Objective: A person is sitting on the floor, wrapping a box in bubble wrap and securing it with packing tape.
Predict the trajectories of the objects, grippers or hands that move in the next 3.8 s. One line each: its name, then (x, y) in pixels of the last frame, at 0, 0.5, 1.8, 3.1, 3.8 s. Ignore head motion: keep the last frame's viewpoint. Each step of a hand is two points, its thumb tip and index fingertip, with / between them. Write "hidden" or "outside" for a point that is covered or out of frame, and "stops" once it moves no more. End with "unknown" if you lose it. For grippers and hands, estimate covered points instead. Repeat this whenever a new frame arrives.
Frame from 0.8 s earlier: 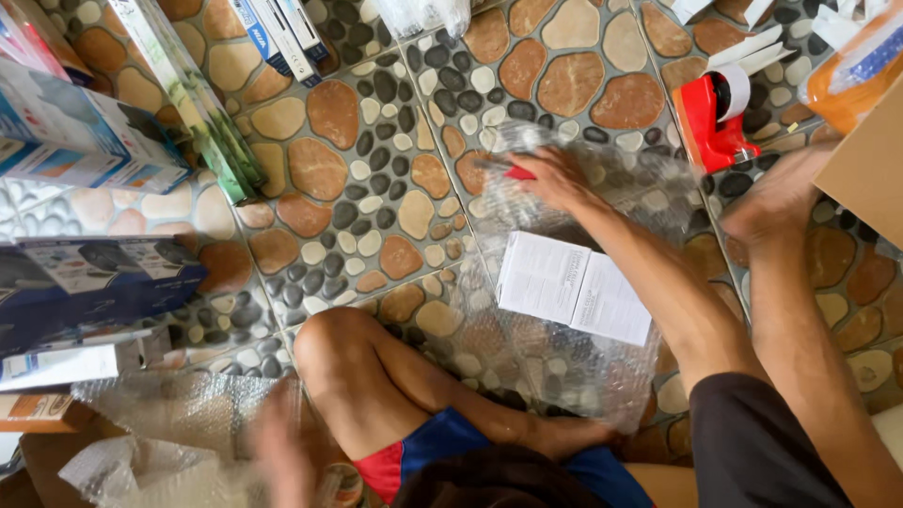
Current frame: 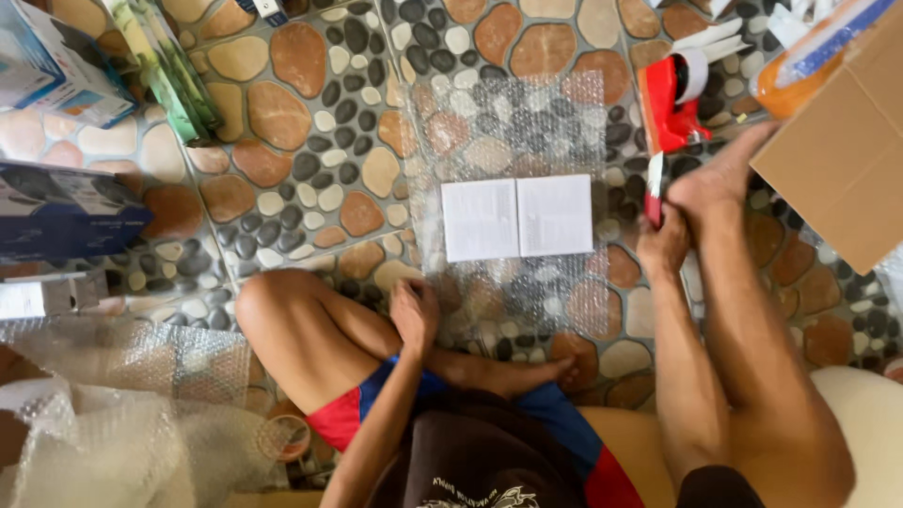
bubble wrap sheet: (508, 205) (509, 222) (509, 223) (500, 177) (486, 208)
small white box: (480, 219) (480, 219) (480, 219) (476, 226) (464, 211)
small white box: (555, 214) (555, 214) (555, 214) (550, 222) (530, 208)
red-handled knife: (653, 195) (661, 248) stops
left hand: (420, 290)/(415, 293) (417, 287)/(390, 269) (476, 354)/(463, 321) (531, 300)/(540, 264) (519, 281)/(534, 249)
right hand: (782, 123)/(734, 138) (820, 166)/(759, 165) (793, 168)/(735, 159) (543, 232)/(546, 224) (530, 200)/(529, 204)

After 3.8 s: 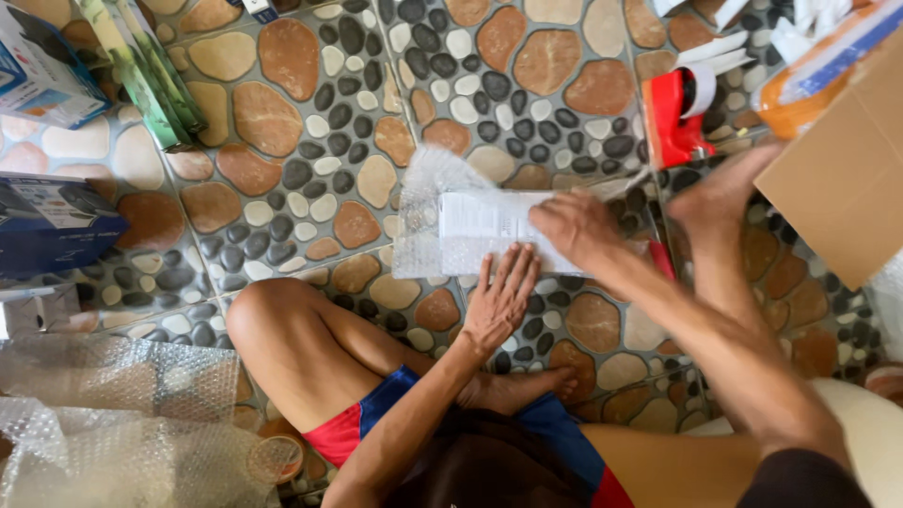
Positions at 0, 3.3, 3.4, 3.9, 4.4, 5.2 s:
bubble wrap sheet: (494, 223) (465, 190) (467, 187) (463, 192) (460, 186) (456, 196)
small white box: (476, 231) (428, 215) (430, 213) (427, 217) (424, 209) (424, 219)
small white box: (547, 233) (493, 180) (497, 176) (491, 182) (488, 177) (488, 185)
red tape dispenser: (679, 116) (592, 167) stops
left hand: (526, 297)/(543, 266) (436, 238)/(429, 212) (433, 240)/(424, 223) (430, 247)/(426, 244) (427, 248)/(428, 247) (417, 267)/(401, 271)
right hand: (540, 217)/(539, 221) (730, 187)/(702, 187) (606, 193)/(615, 183) (707, 191)/(696, 176) (445, 216)/(466, 224) (526, 181)/(539, 179)

